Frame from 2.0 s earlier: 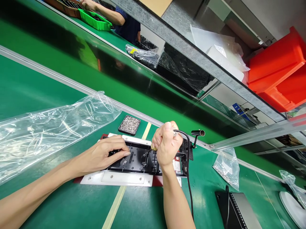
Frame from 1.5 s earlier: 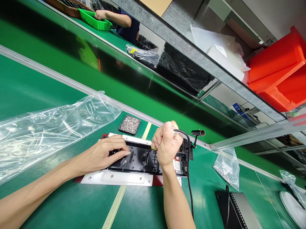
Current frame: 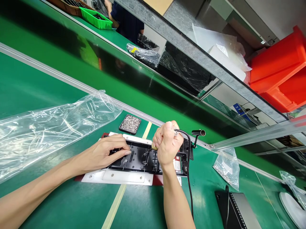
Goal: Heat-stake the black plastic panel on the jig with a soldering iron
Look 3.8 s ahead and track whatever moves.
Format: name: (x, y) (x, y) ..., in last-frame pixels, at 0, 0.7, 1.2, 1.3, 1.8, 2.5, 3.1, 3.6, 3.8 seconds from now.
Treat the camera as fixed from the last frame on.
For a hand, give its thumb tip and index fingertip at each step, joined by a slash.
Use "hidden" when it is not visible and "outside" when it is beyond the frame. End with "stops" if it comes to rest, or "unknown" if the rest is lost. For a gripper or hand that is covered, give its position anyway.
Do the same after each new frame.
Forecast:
right hand: (164, 117)/(166, 136) (164, 116)/(166, 136) (169, 119)/(165, 136) stops

